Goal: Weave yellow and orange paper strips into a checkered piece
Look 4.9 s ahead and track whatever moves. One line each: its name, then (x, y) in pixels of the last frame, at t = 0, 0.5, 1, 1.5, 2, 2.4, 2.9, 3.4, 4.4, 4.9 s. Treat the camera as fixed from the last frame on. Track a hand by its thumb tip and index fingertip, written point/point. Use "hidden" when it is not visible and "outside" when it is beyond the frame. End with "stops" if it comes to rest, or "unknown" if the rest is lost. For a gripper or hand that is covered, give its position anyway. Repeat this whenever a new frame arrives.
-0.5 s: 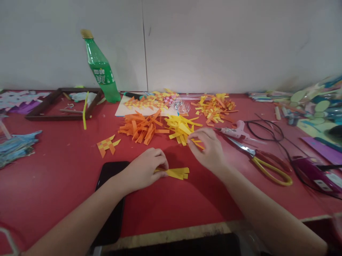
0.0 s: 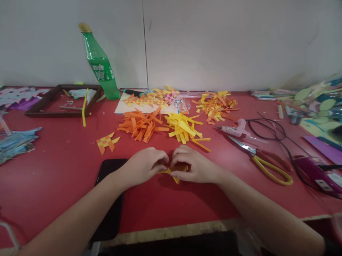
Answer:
yellow paper strip: (169, 172) (171, 162) (162, 153) (172, 164) (171, 168) (168, 155) (169, 151) (170, 148) stops
left hand: (164, 167)/(166, 165) (168, 161)/(162, 162) (159, 142)/(153, 136) (171, 167)/(173, 164) (171, 158)/(174, 162) (166, 148)/(168, 150) (162, 142)/(163, 143) (164, 146)/(165, 146) (164, 144)/(164, 143) (164, 143)/(163, 143)
right hand: (172, 176)/(174, 171) (173, 162)/(176, 165) (178, 164)/(172, 163) (172, 164)/(177, 166) (172, 168)/(178, 162) (172, 164)/(174, 163) (176, 160)/(178, 150) (178, 151)/(183, 149) (178, 150)/(183, 148) (179, 148)/(184, 146)

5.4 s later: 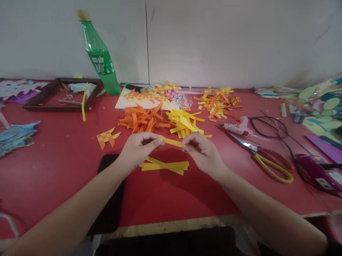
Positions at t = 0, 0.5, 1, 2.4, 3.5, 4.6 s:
yellow paper strip: (173, 142) (193, 125) hidden hidden hidden hidden
yellow paper strip: hidden hidden (169, 162) (169, 152) (172, 144) (170, 143)
left hand: (165, 140)/(164, 142) (169, 162)/(169, 151) (163, 164)/(163, 163) (169, 154)/(171, 153) (166, 143)/(165, 141) (167, 145)/(163, 135)
right hand: (184, 144)/(184, 146) (199, 130)/(199, 126) (170, 165)/(173, 162) (176, 153)/(176, 154) (179, 148)/(182, 148) (179, 145)/(185, 144)

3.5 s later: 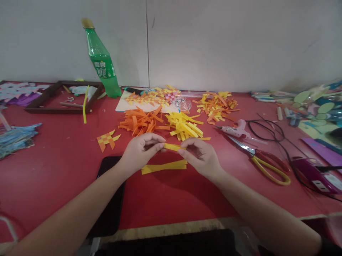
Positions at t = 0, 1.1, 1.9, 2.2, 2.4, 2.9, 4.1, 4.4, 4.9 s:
yellow paper strip: hidden hidden hidden hidden hidden hidden (170, 163) (170, 161) (170, 156)
left hand: (166, 145)/(165, 143) (166, 147)/(163, 138) (166, 146)/(161, 142) (165, 145)/(159, 142) (164, 143)/(158, 141) (163, 143)/(159, 137) (166, 159)/(167, 158) (166, 146)/(158, 140) (171, 161)/(175, 150)
right hand: (178, 151)/(182, 150) (178, 147)/(184, 146) (177, 148)/(183, 147) (179, 146)/(184, 146) (180, 147)/(183, 147) (179, 149)/(178, 141) (175, 167)/(175, 168) (178, 170)/(172, 170) (172, 163)/(182, 158)

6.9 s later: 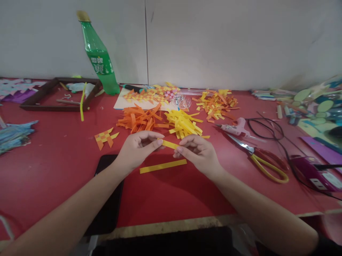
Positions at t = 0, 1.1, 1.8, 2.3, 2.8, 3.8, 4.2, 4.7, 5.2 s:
yellow paper strip: (170, 145) (188, 127) hidden hidden hidden hidden hidden hidden hidden
yellow paper strip: (163, 166) (163, 166) (167, 165) (167, 161) (168, 156) (166, 161) (168, 161) (167, 156) (170, 148)
left hand: (164, 142)/(163, 137) (164, 146)/(161, 143) (163, 162)/(164, 163) (164, 161)/(161, 160) (162, 153)/(164, 153) (161, 141)/(153, 145) (169, 151)/(170, 150) (172, 158)/(173, 148) (166, 146)/(162, 141)
right hand: (177, 148)/(182, 146) (194, 131)/(193, 127) (170, 169)/(171, 165) (175, 157)/(174, 158) (174, 156)/(176, 160) (177, 169)/(170, 173) (171, 169)/(171, 168) (170, 158)/(177, 156) (174, 153)/(178, 152)

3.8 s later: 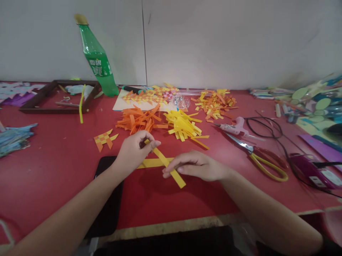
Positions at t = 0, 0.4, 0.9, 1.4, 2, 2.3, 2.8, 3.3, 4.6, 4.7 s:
yellow paper strip: (165, 161) (167, 161) (166, 156) (169, 148) (167, 147) (168, 147) (168, 145) (168, 145) hidden hidden
yellow paper strip: (152, 163) (152, 163) (152, 163) (152, 163) (152, 163) (152, 163) (152, 163) (152, 163) (167, 167) (167, 166)
left hand: (160, 142)/(152, 145) (168, 151)/(170, 151) (171, 158)/(172, 149) (165, 147)/(162, 142) (166, 149)/(163, 143) (165, 148)/(162, 144) (164, 146)/(160, 139) (163, 144)/(159, 140) (166, 167)/(165, 168) (163, 165)/(164, 167)
right hand: (176, 169)/(169, 173) (170, 169)/(171, 169) (170, 159)/(177, 156) (174, 153)/(178, 153) (174, 149)/(180, 151) (174, 149)/(180, 149) (178, 147)/(180, 147) (178, 147)/(180, 148) (187, 136)/(183, 135) (175, 150)/(174, 150)

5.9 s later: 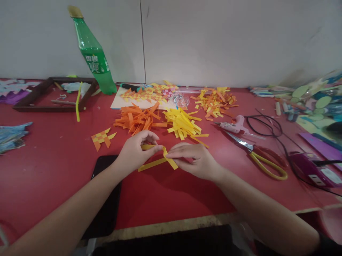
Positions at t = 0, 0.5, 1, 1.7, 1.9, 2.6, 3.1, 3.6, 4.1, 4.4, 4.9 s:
yellow paper strip: (165, 152) (163, 149) (168, 151) (168, 146) (168, 145) (167, 144) (169, 141) (185, 127) hidden hidden hidden
yellow paper strip: (158, 162) (158, 162) (158, 162) (158, 162) (158, 162) (158, 162) (158, 162) (158, 162) (166, 161) (164, 161) (166, 164)
left hand: (162, 147)/(157, 141) (162, 148)/(163, 138) (166, 153)/(168, 141) (163, 144)/(160, 137) (163, 143)/(160, 136) (162, 142)/(158, 136) (160, 140)/(156, 134) (164, 151)/(162, 145) (162, 160)/(162, 160) stops
right hand: (176, 157)/(165, 159) (172, 156)/(168, 158) (169, 156)/(177, 153) (172, 153)/(176, 149) (174, 150)/(177, 149) (175, 145)/(181, 144) (179, 142)/(183, 142) (192, 127)/(196, 127) (172, 164)/(171, 158) (174, 160)/(172, 162) (172, 164)/(171, 165)

